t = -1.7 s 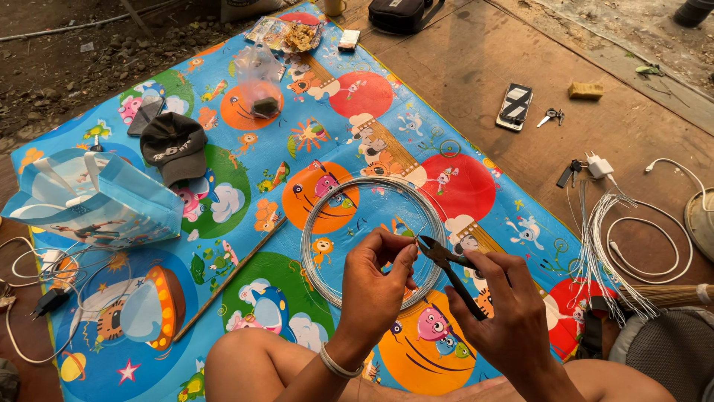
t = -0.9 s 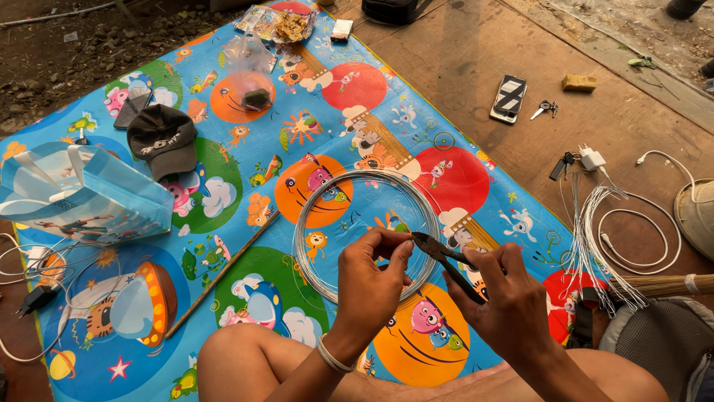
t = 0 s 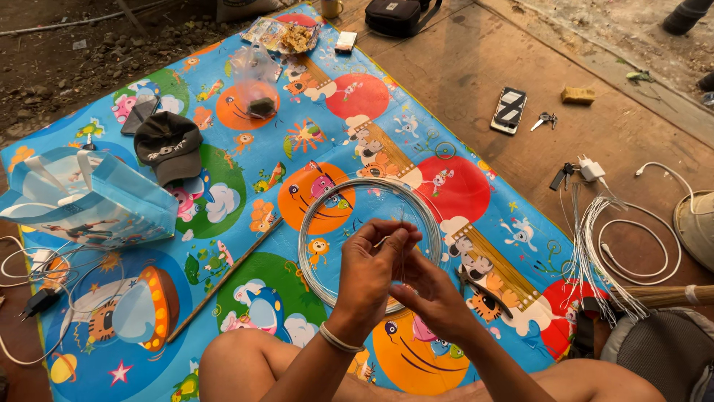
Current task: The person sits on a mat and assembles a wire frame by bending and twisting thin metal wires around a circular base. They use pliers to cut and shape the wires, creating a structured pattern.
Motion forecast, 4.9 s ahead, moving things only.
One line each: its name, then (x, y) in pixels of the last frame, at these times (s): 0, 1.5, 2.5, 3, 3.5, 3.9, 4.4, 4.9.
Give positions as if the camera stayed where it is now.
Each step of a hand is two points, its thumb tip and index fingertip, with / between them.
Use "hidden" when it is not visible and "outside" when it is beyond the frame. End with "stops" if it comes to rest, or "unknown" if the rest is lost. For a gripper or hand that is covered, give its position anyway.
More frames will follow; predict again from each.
black cutting pliers: (482, 290) (482, 290) (482, 290) (461, 292) (455, 281) (494, 238) (440, 261) (440, 264)
thin silver wire strand: (403, 237) (397, 294) (411, 305) (429, 247) (419, 231) (411, 225) (422, 232) (427, 236)
left hand: (400, 232)/(405, 229) (401, 300)/(399, 288) (416, 310)/(414, 323) (423, 249)/(428, 257) (413, 235)/(418, 237) (406, 228)/(411, 227) (418, 234)/(421, 237) (425, 240)/(428, 242)
right hand: (405, 281)/(392, 260) (406, 297)/(409, 297) (423, 311)/(422, 310) (447, 328)/(481, 292) (444, 313)/(475, 291) (505, 264)/(478, 244) (449, 283)/(433, 263) (451, 284)/(434, 266)

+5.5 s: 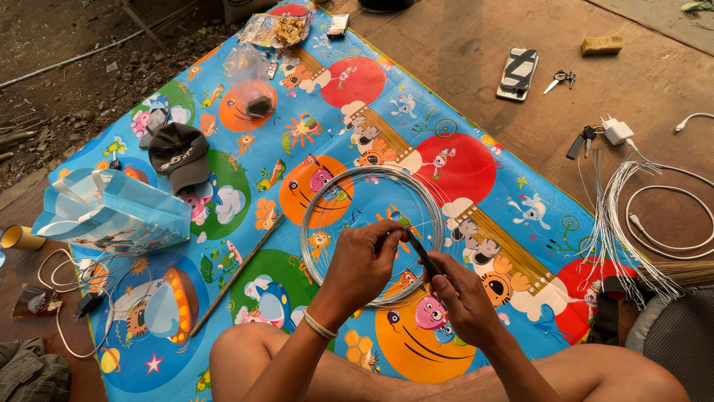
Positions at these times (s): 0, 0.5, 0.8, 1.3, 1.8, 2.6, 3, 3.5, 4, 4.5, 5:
black cutting pliers: (425, 257) (426, 255) (426, 254) (427, 256) (428, 255) (428, 256) (428, 256) (456, 251) (472, 285) stops
thin silver wire strand: (404, 229) (406, 229) (407, 229) (407, 230) (409, 229) (409, 230) (410, 231) (413, 234) (467, 210) (505, 193) (536, 192)
left hand: (400, 235)/(407, 233) (400, 234)/(406, 231) (401, 234)/(408, 230) (400, 235)/(407, 233) (401, 235)/(408, 234) (401, 236)/(408, 237) (400, 236)/(408, 233) (404, 242)/(410, 244) (362, 200)/(374, 202) (337, 281)/(333, 266) (346, 303)/(335, 284)
right hand: (435, 277)/(420, 262) (433, 275)/(423, 262) (437, 278)/(424, 260) (438, 278)/(426, 259) (438, 278)/(425, 257) (438, 278)/(427, 260) (437, 277)/(429, 264) (459, 263)/(467, 258) (396, 317)/(385, 300) (514, 218)/(509, 216) (543, 214)/(554, 210)

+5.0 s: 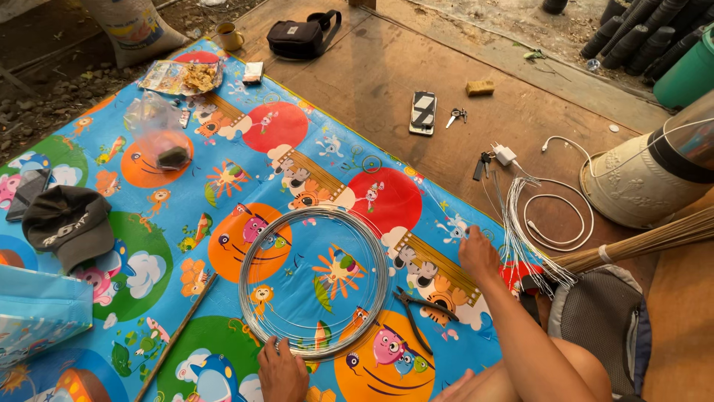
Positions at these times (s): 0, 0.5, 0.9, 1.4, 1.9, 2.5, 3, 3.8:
thin wooden stick: (177, 335) (177, 335) (177, 335) (177, 335) (177, 335) (177, 335) (177, 335) (330, 250)
thin silver wire strand: (452, 218) (448, 215) (479, 200) (486, 159) (446, 166) (428, 181) stops
left hand: (299, 359)/(284, 340) (306, 365)/(285, 346) outside/(324, 377) outside/(304, 389) (285, 323)/(280, 309) (292, 305)/(286, 291) (279, 305)/(267, 289) (316, 265)/(315, 253)
right hand: (463, 237)/(469, 232) (450, 251)/(454, 238) (484, 216)/(480, 209) (518, 183)/(516, 184) (469, 210)/(472, 212) (384, 296)/(395, 300) (389, 289)/(396, 298) (378, 243)/(370, 239)

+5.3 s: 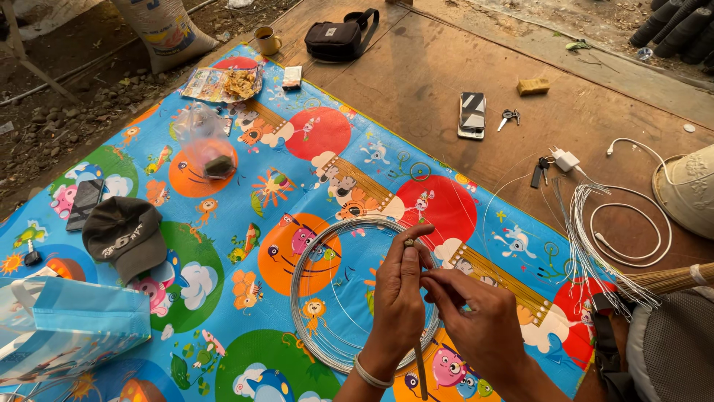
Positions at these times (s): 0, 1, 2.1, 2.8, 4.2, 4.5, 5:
thin wooden stick: (418, 346) (398, 321) (310, 286) (301, 302) (342, 395) (340, 401) hidden
thin silver wire strand: (424, 271) (394, 301) (422, 341) (415, 372) (396, 305) (397, 304) (382, 320)
left hand: (412, 247)/(433, 232) (337, 227)/(359, 230) (168, 201)/(178, 197) (172, 192)/(194, 189) (388, 304)/(390, 311) (387, 309)/(394, 315) (378, 315)/(388, 328)
right hand: (429, 286)/(427, 274) (412, 319)/(413, 317) (432, 350)/(428, 344) (426, 378)/(417, 374) (407, 309)/(406, 306) (408, 307)/(407, 304) (452, 307)/(470, 274)

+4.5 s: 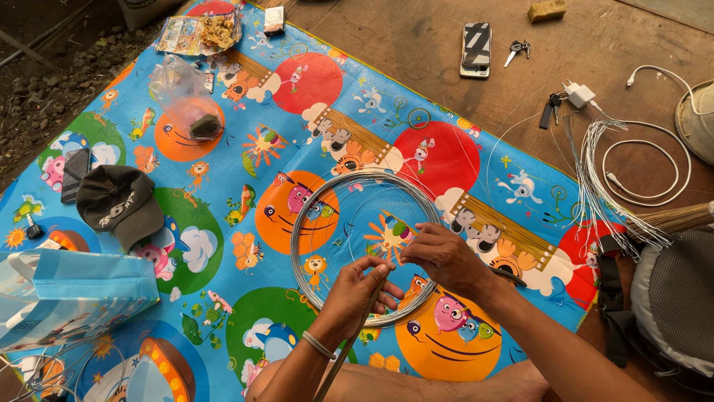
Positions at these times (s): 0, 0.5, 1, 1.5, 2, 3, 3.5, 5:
black cutting pliers: (505, 277) (505, 277) (457, 293) (503, 295) (419, 292) (415, 292) (423, 287) (440, 273)
thin wooden stick: (341, 355) hidden hidden hidden (264, 392) stops
thin silver wire strand: (395, 260) (381, 276) (389, 272) (390, 272) (392, 274) (389, 273) (393, 275) (491, 224)
left hand: (385, 265)/(393, 270) (376, 271)/(387, 284) (386, 270)/(392, 278) (388, 272)/(394, 277) (388, 278)/(392, 280) (388, 277)/(392, 279) (389, 273)/(393, 278) (277, 237)/(275, 225)
right hand: (406, 263)/(405, 259) (453, 258)/(472, 225) (469, 313)/(482, 306) (513, 319)/(522, 311) (450, 326)/(441, 312) (436, 318)/(443, 316) (441, 315)/(442, 299) (515, 226)/(497, 229)

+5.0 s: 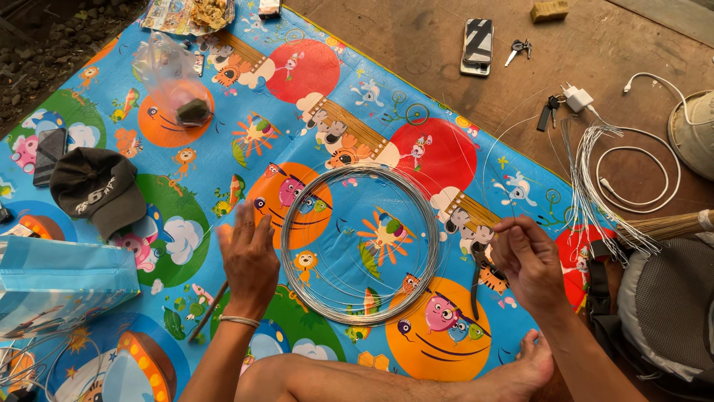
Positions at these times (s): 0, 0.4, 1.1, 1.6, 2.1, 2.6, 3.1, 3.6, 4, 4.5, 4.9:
thin wooden stick: (209, 313) (315, 314) (387, 327) (356, 305) (384, 333) (379, 319) (386, 326) (404, 337) (335, 249) (304, 250) (308, 260)
thin silver wire strand: (491, 228) (363, 283) (414, 214) (384, 243) (413, 225) (412, 247) (412, 254) (408, 258) (346, 244) (340, 255) (341, 269)
left hand: (272, 232)/(270, 220) (297, 189)/(331, 197) (393, 189)/(418, 201) (324, 170)/(347, 188) (388, 203)/(408, 219) (354, 209)/(388, 219) (367, 217)/(395, 229) (377, 212)/(396, 232) (211, 167)/(233, 182) (155, 187)/(157, 193) (151, 182)/(155, 191)
right hand: (515, 231)/(497, 232) (442, 305)/(426, 301) (425, 233)/(416, 241) (431, 285)/(421, 277) (427, 237)/(421, 253) (437, 256)/(430, 255) (433, 264)/(430, 260) (420, 273)/(420, 260) (427, 284)/(425, 290) (451, 292)/(451, 296) (443, 305)/(445, 312)

